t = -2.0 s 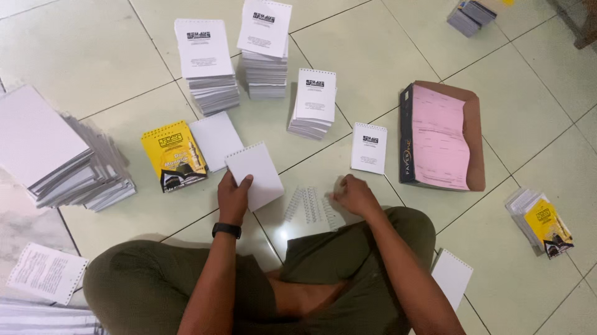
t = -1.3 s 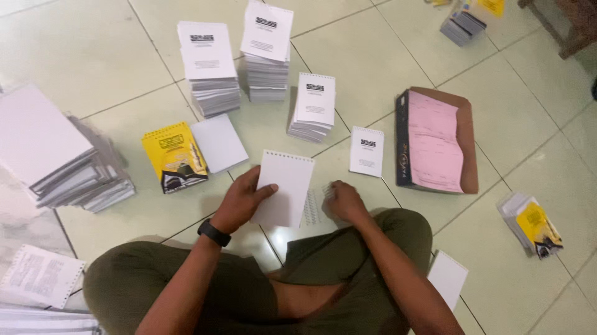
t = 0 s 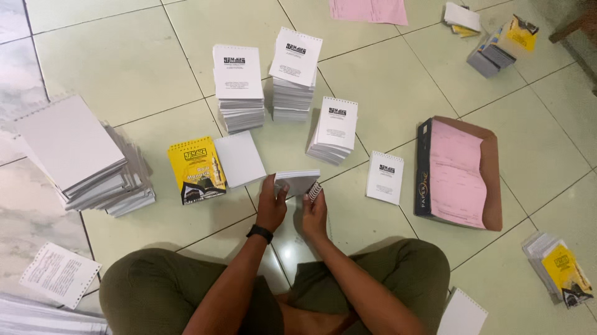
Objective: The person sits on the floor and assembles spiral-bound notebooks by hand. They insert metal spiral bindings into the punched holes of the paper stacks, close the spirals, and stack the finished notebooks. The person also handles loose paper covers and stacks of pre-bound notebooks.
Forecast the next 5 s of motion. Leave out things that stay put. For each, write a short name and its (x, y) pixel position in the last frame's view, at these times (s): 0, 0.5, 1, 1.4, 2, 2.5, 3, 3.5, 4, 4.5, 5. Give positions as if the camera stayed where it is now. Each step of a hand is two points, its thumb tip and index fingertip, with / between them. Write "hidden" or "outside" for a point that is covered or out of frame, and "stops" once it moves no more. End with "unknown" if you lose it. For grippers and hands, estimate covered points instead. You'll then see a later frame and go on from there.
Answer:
blank white punched notepad: (297, 182) (292, 182) (287, 215) (294, 226) (296, 230) (295, 230) (293, 225) (296, 172) (294, 180) (295, 179) (298, 223)
metal spiral binding: (314, 192) (310, 190) (342, 200) (308, 200) (307, 201) (305, 197) (321, 189) (316, 187) (306, 189) (316, 194) (308, 192)
left hand: (286, 188)/(282, 175) (286, 191)/(281, 178) (281, 222)/(283, 208) (291, 230)/(295, 219) (297, 237)/(293, 218) (294, 234)/(295, 224) (288, 230)/(292, 213) (289, 180)/(276, 165) (286, 185)/(284, 174) (288, 190)/(285, 184) (295, 227)/(296, 220)
right hand: (307, 198)/(309, 183) (304, 200)/(309, 185) (332, 206)/(335, 185) (313, 214)/(311, 199) (310, 208)/(311, 202) (307, 206)/(306, 200) (327, 197)/(317, 183) (314, 194)/(315, 174) (306, 199)/(310, 175) (316, 204)/(313, 181) (315, 204)/(313, 189)

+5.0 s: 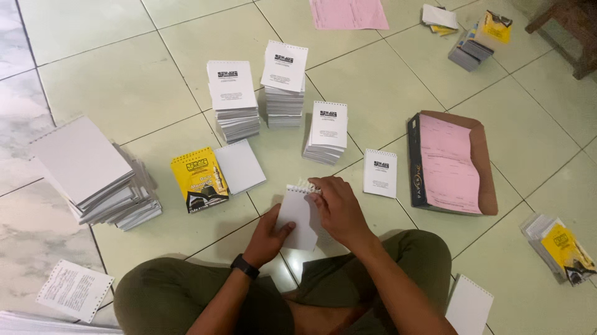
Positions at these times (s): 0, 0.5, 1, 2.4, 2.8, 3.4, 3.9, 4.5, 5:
blank white punched notepad: (299, 218) (300, 221) (306, 227) (304, 236) (304, 241) (302, 239) (301, 238) (298, 240) (301, 243)
metal spiral binding: (306, 187) (306, 188) (315, 195) (319, 206) (320, 208) (319, 207) (319, 205) (317, 207) (320, 216)
left hand: (297, 222)/(297, 217) (294, 225)/(299, 213) (300, 232)/(303, 226) (296, 240)/(300, 233) (297, 242)/(302, 225) (295, 241)/(299, 222) (298, 240)/(301, 219) (291, 242)/(295, 223) (297, 246)/(301, 226)
right hand: (313, 199)/(310, 185) (308, 197)/(305, 186) (315, 205)/(315, 197) (318, 212)/(323, 218) (322, 212)/(325, 222) (321, 214)/(324, 217) (326, 215)/(330, 216) (313, 216)/(313, 214) (307, 215)/(310, 212)

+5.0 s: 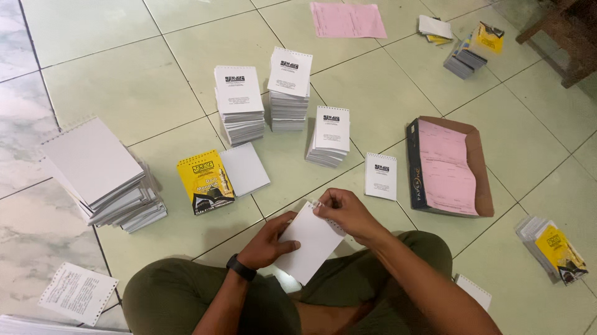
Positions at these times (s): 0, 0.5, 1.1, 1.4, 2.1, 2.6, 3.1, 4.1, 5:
metal spiral binding: (327, 217) (330, 219) (330, 218) (327, 219) (324, 210) (320, 210) (320, 207) (321, 212) (327, 218)
left hand: (305, 246)/(309, 226) (304, 246)/(309, 228) (308, 249)/(314, 231) (306, 248)/(311, 230) (303, 246)/(309, 224) (295, 240)/(301, 220) (295, 242)/(299, 219) (298, 245)/(304, 224) (300, 247)/(307, 228)
right hand: (315, 216)/(317, 213) (312, 216)/(313, 213) (316, 216)/(319, 212) (316, 218)/(321, 216) (321, 221)/(328, 221) (323, 220)/(330, 222) (326, 216)/(331, 216) (332, 230)/(339, 228) (333, 220)/(323, 219)

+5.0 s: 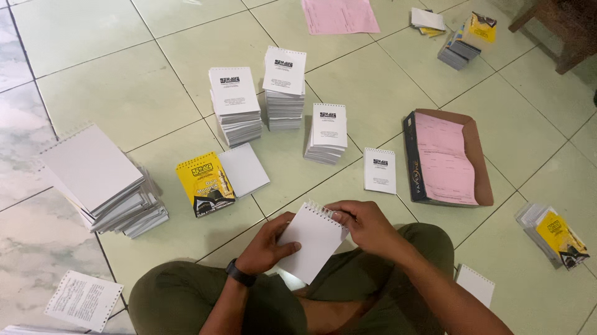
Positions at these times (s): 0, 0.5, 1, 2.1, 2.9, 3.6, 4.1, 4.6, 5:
blank white punched notepad: (311, 243) (312, 247) (312, 250) (312, 240) (313, 255) (316, 278) (311, 277) (311, 277) (316, 271)
metal spiral binding: (327, 214) (330, 219) (335, 226) (333, 215) (363, 265) (371, 299) (362, 288) (356, 283) (354, 282)
left hand: (302, 245)/(308, 225) (305, 253)/(310, 234) (305, 255)/(311, 236) (304, 248)/(309, 224) (316, 285)/(323, 270) (330, 317)/(334, 300) (314, 302)/(324, 292) (310, 303)/(320, 286) (303, 298)/(314, 277)
right hand: (334, 216)/(324, 215) (333, 222)/(336, 230) (331, 222)/(331, 232) (322, 225)/(332, 220) (366, 266)/(366, 258) (394, 286)/(381, 274) (381, 275)/(367, 261) (369, 266)/(366, 256) (366, 281)/(344, 263)

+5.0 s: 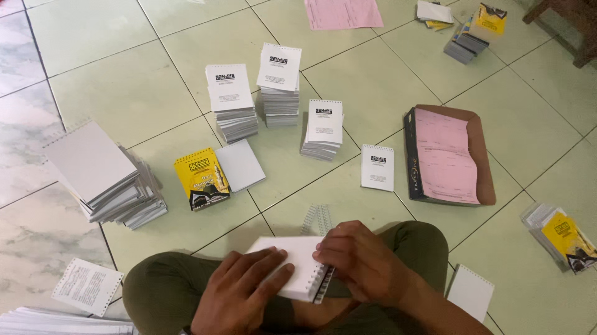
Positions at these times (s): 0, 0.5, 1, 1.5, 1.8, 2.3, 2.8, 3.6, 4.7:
blank white punched notepad: (289, 266) (298, 281) (287, 279) (276, 282) (275, 281) (268, 289) (254, 297) (80, 171) (68, 177)
metal spiral binding: (324, 277) (308, 247) (302, 242) (288, 243) (292, 242) (282, 246) (265, 257) (56, 140) (31, 146)
tall stack of bound notebooks: (104, 178) (104, 178) (104, 178) (104, 178) (104, 178) (104, 178) (104, 178) (104, 178) (88, 196)
left hand: (277, 292)/(289, 272) (292, 289)/(291, 269) (284, 278)/(277, 275) (271, 282)/(263, 282) (268, 279)/(267, 274) (268, 287)/(259, 283) (258, 292)/(250, 280) (65, 172)/(33, 187) (1, 193)/(78, 185)
right hand: (335, 277)/(316, 259) (312, 264)/(313, 253) (299, 255)/(300, 247) (289, 258)/(286, 253) (294, 261)/(299, 255) (270, 260)/(272, 248) (254, 255)/(255, 254) (261, 241)/(262, 225) (63, 156)/(99, 183)

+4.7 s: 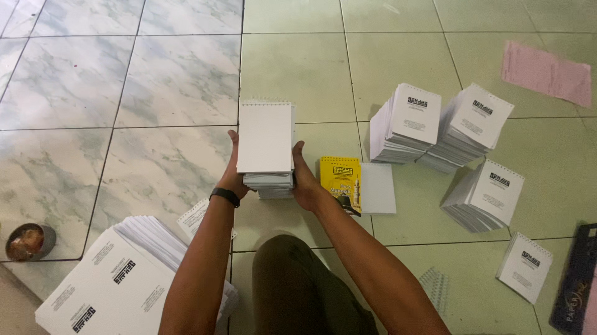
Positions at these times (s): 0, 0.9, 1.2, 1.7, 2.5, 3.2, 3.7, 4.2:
blank white punched notepad: (265, 138) (263, 147) (265, 131) (275, 123) (291, 104) (336, 81) (353, 72) (353, 72)
metal spiral binding: (266, 103) (266, 112) (271, 97) (277, 90) (294, 72) (336, 52) (354, 43) (354, 43)
tall stack of bound notebooks: (269, 160) (267, 164) (268, 150) (277, 143) (291, 125) (333, 105) (347, 92) (347, 92)
left hand: (228, 133)/(260, 144) (229, 143)/(258, 151) (236, 126)/(263, 138) (244, 122)/(274, 136) (273, 107)/(287, 114) (311, 82)/(322, 102) (306, 105)/(312, 125) (332, 166)/(318, 160)
right hand: (297, 128)/(282, 153) (301, 150)/(295, 166) (299, 130)/(290, 148) (305, 119)/(291, 143) (323, 103)/(297, 129) (350, 95)/(336, 115) (375, 172)/(362, 179) (515, 270)/(531, 287)

